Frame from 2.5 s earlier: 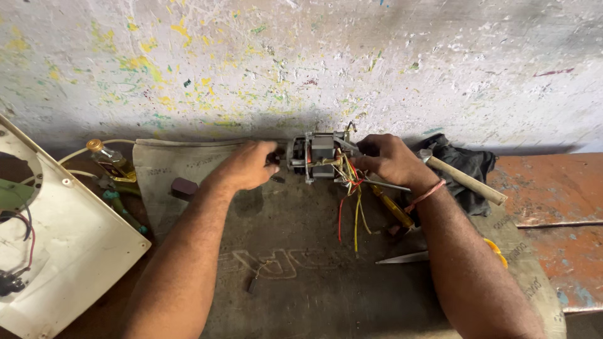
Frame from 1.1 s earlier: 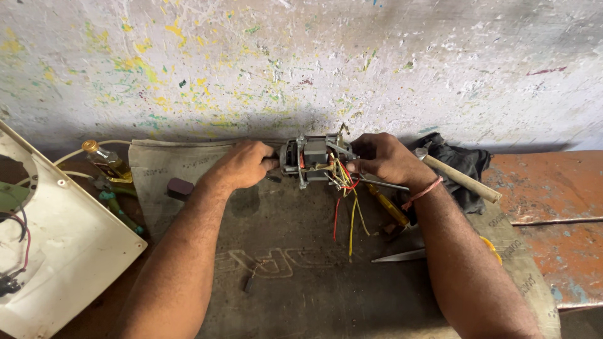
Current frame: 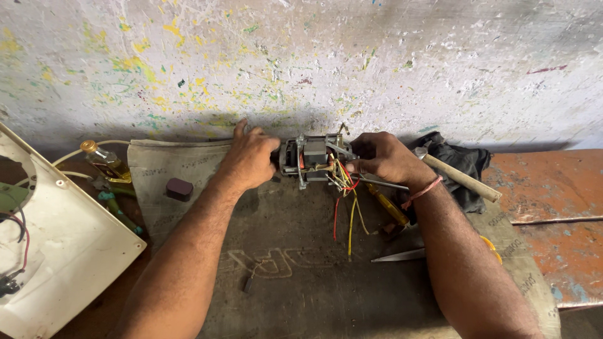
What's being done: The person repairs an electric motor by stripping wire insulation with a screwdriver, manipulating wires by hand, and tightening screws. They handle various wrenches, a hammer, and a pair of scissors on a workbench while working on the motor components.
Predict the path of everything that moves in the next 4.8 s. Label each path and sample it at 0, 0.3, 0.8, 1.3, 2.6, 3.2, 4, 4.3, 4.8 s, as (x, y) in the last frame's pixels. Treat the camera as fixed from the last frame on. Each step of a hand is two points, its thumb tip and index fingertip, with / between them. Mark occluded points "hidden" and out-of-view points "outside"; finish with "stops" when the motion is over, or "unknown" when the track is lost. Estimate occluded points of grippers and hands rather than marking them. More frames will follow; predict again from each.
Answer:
left hand: (266, 165)/(271, 159) (269, 168)/(272, 157) (268, 165)/(272, 160) (275, 167)/(276, 142) (298, 162)/(280, 135) (299, 166)/(283, 131) (266, 161)/(272, 145) stops
right hand: (349, 169)/(352, 157) (349, 169)/(355, 158) (348, 169)/(351, 158) (349, 161)/(353, 155) (355, 164)/(356, 159) stops

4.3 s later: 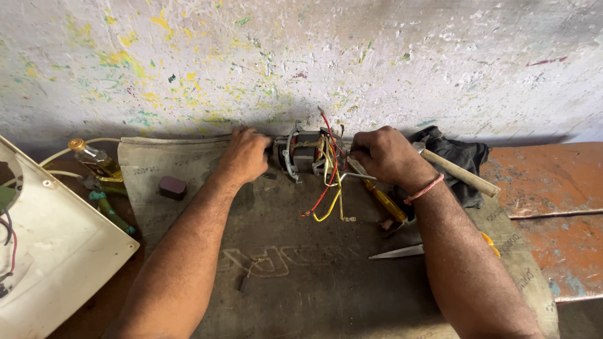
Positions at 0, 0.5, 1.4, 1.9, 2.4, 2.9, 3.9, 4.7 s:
left hand: (259, 158)/(266, 148) (260, 157)/(269, 145) (258, 157)/(268, 147) (259, 157)/(268, 144) (260, 157)/(268, 149) (259, 158)/(270, 145) (294, 144)/(287, 129) (291, 146)/(290, 139)

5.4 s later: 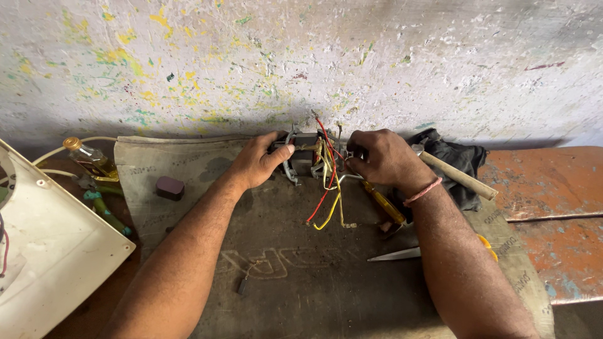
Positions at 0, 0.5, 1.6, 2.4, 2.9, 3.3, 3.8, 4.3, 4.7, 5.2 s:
left hand: (291, 149)/(289, 143) (291, 148)/(289, 139) (292, 149)/(284, 137) (291, 150)/(286, 139) (290, 149)/(285, 141) (273, 133)/(270, 131) (269, 157)/(274, 145) (266, 155)/(271, 149) (268, 161)/(272, 136) (260, 155)/(267, 146)
right hand: (352, 162)/(354, 152) (349, 161)/(353, 156) (352, 162)/(354, 152) (350, 159)/(352, 153) (349, 153)/(346, 149) stops

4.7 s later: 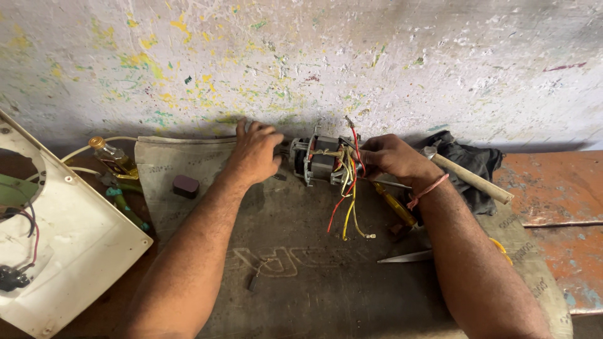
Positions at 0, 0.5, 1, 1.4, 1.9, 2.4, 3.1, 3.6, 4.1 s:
electric motor with colored wires: (324, 158) (323, 159) (321, 158) (319, 157) (321, 157) (312, 155) stops
left hand: (280, 163)/(283, 138) (271, 156)/(278, 147) (270, 157)/(274, 159) (269, 154)/(278, 146) (303, 146)/(291, 134) (297, 142)/(297, 145) (299, 141)/(297, 138) (298, 142)/(298, 146) (298, 142)/(297, 145)
right hand: (355, 154)/(356, 161) (355, 155)/(356, 162) (354, 152)/(354, 158) (352, 151)/(355, 158) (360, 143)/(356, 157) (363, 150)/(369, 159) (363, 156)/(362, 156) stops

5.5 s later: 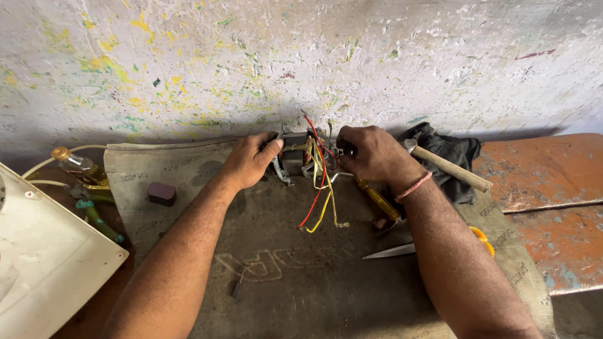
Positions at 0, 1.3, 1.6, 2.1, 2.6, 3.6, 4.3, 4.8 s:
left hand: (281, 142)/(278, 148) (281, 142)/(279, 141) (280, 142)/(278, 147) (282, 143)/(279, 143) (260, 157)/(261, 148) (254, 160)/(260, 150) (249, 157)/(258, 149) (246, 160)/(254, 158)
right hand: (342, 159)/(346, 148) (342, 156)/(343, 151) (343, 153)/(343, 157) (348, 128)/(343, 144) (335, 142)/(337, 156) (332, 143)/(336, 157) stops

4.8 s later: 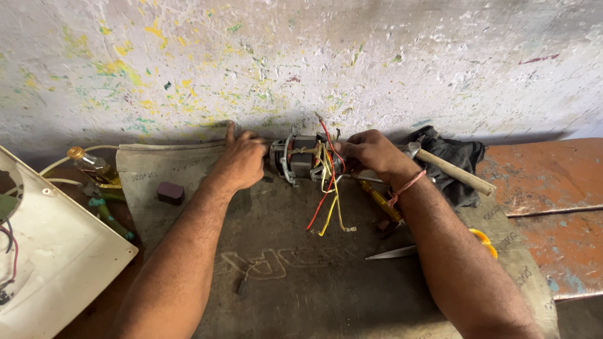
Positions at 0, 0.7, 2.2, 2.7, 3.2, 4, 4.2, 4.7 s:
electric motor with colored wires: (303, 156) (304, 157) (308, 160) (249, 209) (255, 214) (263, 211) (277, 212) (263, 220)
offset steel ring wrench: (374, 180) (374, 180) (374, 180) (374, 180) (353, 176) (368, 133) (383, 136) (390, 139)
left hand: (253, 161)/(260, 160) (266, 170)/(266, 146) (265, 160)/(271, 135) (193, 220)/(198, 189) (201, 223)/(203, 187) (276, 244)/(259, 171) (308, 196)/(283, 165) (366, 310)/(355, 264)
right hand: (334, 145)/(341, 160) (335, 145)/(340, 159) (340, 146)/(340, 160) (288, 189)/(286, 197) (351, 174)/(355, 163) (375, 127)/(380, 88) (392, 117)/(391, 113) (402, 132)/(395, 113)

